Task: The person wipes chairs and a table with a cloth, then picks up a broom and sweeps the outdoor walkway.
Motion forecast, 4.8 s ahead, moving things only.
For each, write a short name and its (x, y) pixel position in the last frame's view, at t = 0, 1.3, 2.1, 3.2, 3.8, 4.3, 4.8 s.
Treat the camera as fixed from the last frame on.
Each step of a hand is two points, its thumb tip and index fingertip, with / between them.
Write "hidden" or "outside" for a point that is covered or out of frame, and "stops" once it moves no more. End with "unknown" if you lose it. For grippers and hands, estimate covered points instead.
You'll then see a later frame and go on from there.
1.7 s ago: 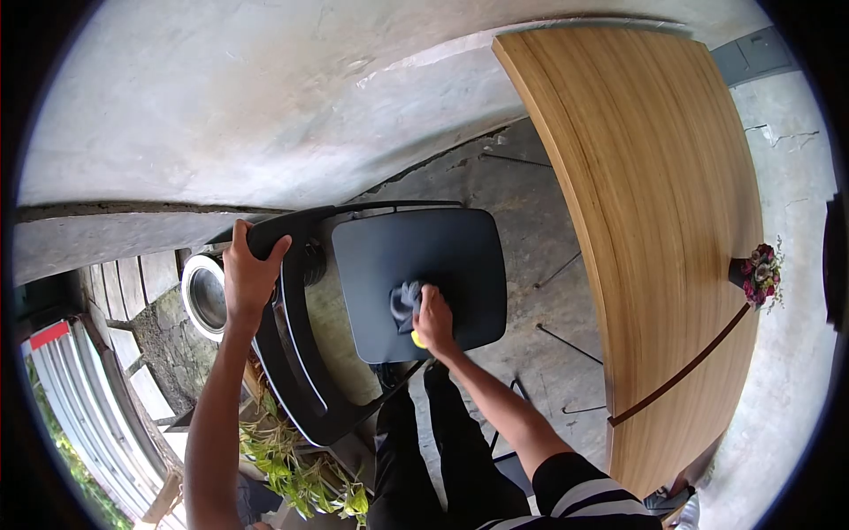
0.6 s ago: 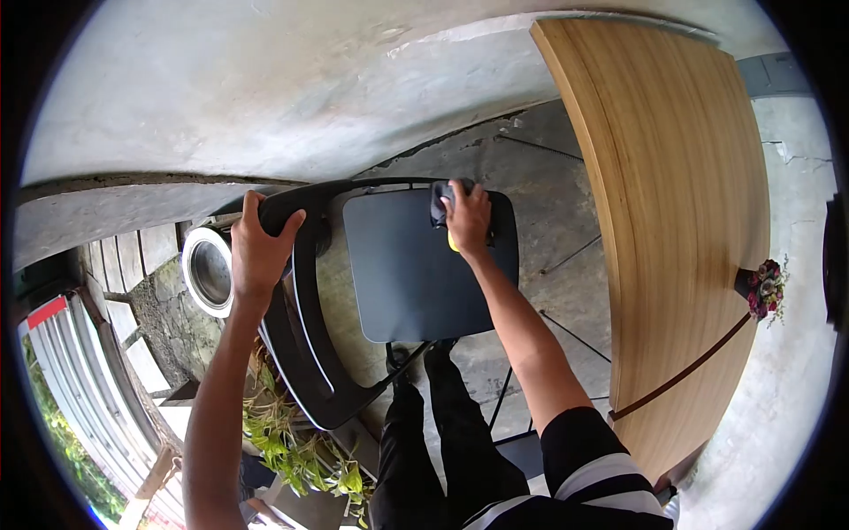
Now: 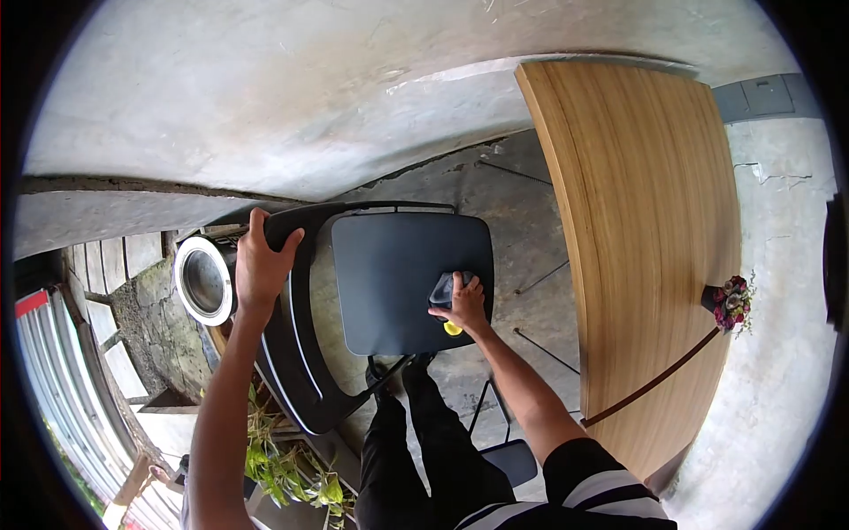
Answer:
grey and yellow cloth: (452, 294) (374, 284) (423, 333) (294, 251) (292, 243) (291, 340) (291, 344)
black folding chair: (375, 294) (371, 294) (368, 299) (367, 304) (367, 305) (366, 307) (358, 303)
left hand: (298, 230)/(270, 221) (299, 227)/(273, 219) (300, 232)/(273, 219) (269, 228)/(261, 196) (270, 220)/(260, 192) (281, 228)/(269, 206) (306, 366)/(294, 329)
right hand: (438, 300)/(458, 274) (363, 290)/(351, 271) (418, 338)/(412, 322) (300, 245)/(306, 222) (294, 229)/(303, 229) (292, 339)/(304, 327) (335, 362)/(310, 334)

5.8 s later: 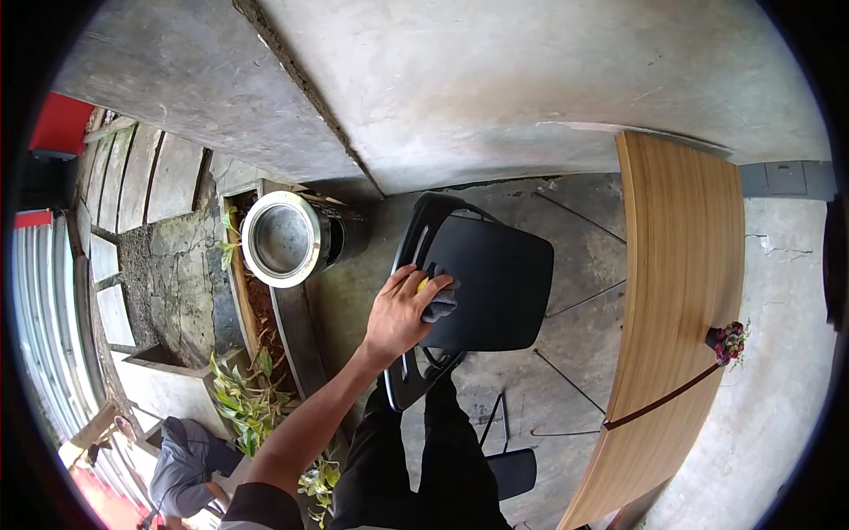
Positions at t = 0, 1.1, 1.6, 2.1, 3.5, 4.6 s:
grey and yellow cloth: (439, 295) hidden hidden (447, 353) (467, 282) (466, 297)

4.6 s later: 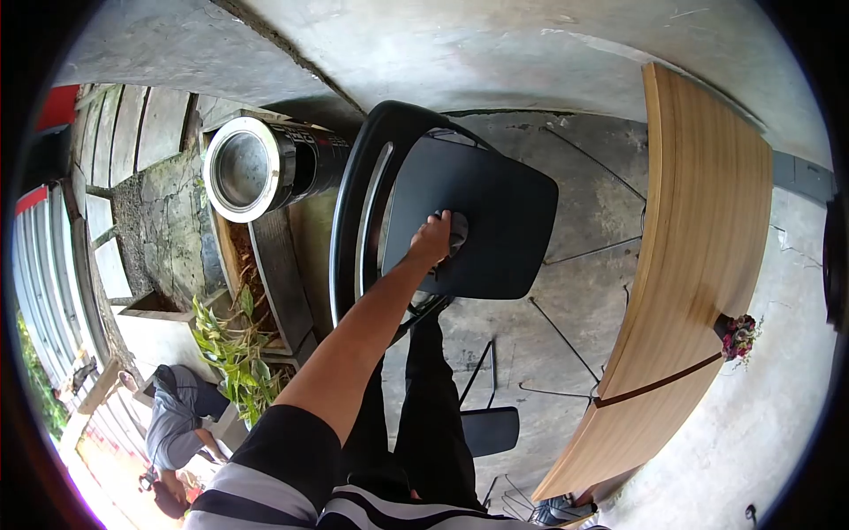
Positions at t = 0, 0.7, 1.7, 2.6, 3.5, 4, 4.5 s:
grey and yellow cloth: (451, 235) (445, 248) (446, 248) (446, 247) (445, 249) (442, 249) (488, 206)
black smartphone: hidden (473, 491) (472, 516) (478, 490) hidden hidden hidden
left hand: (444, 245)/(446, 210) (438, 255)/(436, 227) (439, 254)/(436, 228) (439, 253)/(438, 224) (435, 251)/(437, 225) (433, 251)/(437, 220) (485, 218)/(489, 198)
right hand: (426, 449)/(386, 453) (503, 458)/(421, 452) (478, 478)/(415, 473) (479, 486)/(474, 486) (474, 509)/(485, 492) (486, 479)/(482, 484) (479, 485)/(477, 487)

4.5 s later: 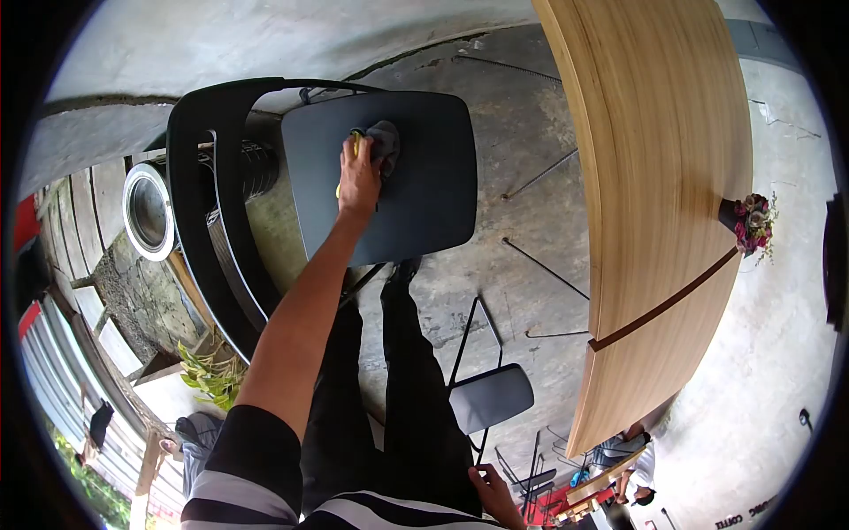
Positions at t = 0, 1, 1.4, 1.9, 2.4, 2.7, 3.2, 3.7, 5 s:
grey and yellow cloth: (377, 150) (313, 178) (442, 221) (392, 107) (292, 136) (381, 133) (333, 209) (410, 228) (406, 103)
black folding chair: (329, 192) (329, 192) (329, 192) (329, 192) (329, 192) (329, 192) (329, 192) (329, 192) (318, 210)
left hand: (379, 164)/(373, 140) (327, 194)/(316, 170) (443, 234)/(464, 217) (413, 123)/(420, 98) (314, 143)/(306, 117) (399, 150)/(401, 124) (364, 220)/(359, 198) (407, 243)/(404, 232) (258, 328)/(260, 312)
right hand: (471, 472)/(473, 472) (463, 460)/(472, 466) (466, 457)/(475, 463) (467, 458)/(475, 458) (467, 454)/(477, 453) (464, 455)/(477, 453) (462, 442)/(476, 441) (397, 265)/(407, 219) (416, 105)/(433, 114)

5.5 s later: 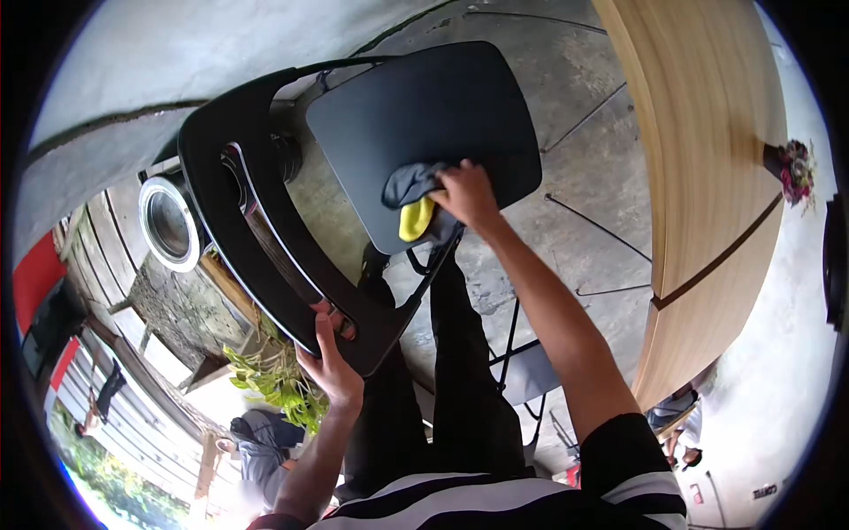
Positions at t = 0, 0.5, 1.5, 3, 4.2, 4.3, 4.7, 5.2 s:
grey and yellow cloth: (418, 201) (538, 377) outside outside outside outside outside outside
black folding chair: (369, 183) (417, 220) (557, 397) hidden hidden hidden hidden hidden
left hand: (319, 317)/(320, 305) (324, 326)/(308, 308) (558, 409)/(547, 384) outside outside outside outside outside
right hand: (437, 184)/(449, 175) (545, 387)/(554, 384) outside outside outside outside outside outside

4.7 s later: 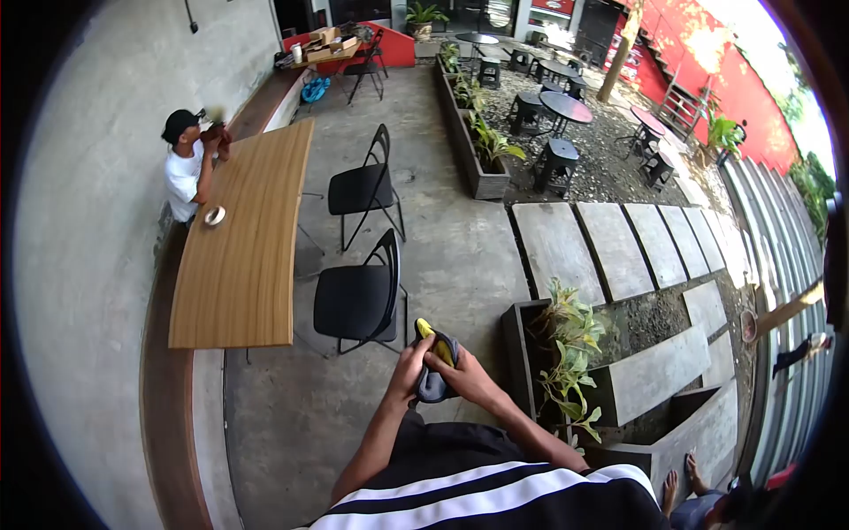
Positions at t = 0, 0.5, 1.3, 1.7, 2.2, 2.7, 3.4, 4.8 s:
grey and yellow cloth: (434, 362) (464, 261) (558, 165) (574, 116) (571, 94) (599, 105) (633, 106) (666, 109)
left hand: (427, 336)/(440, 340) (471, 230)/(476, 241) (562, 151)/(562, 166) (572, 102)/(577, 116) (565, 81)/(574, 91) (594, 94)/(600, 101) (630, 98)/(634, 106) (661, 106)/(662, 113)
right hand: (429, 357)/(432, 349) (456, 253)/(472, 243) (558, 154)/(559, 160) (580, 109)/(580, 116) (583, 92)/(575, 97) (606, 102)/(599, 104) (640, 102)/(635, 105) (670, 106)/(669, 108)

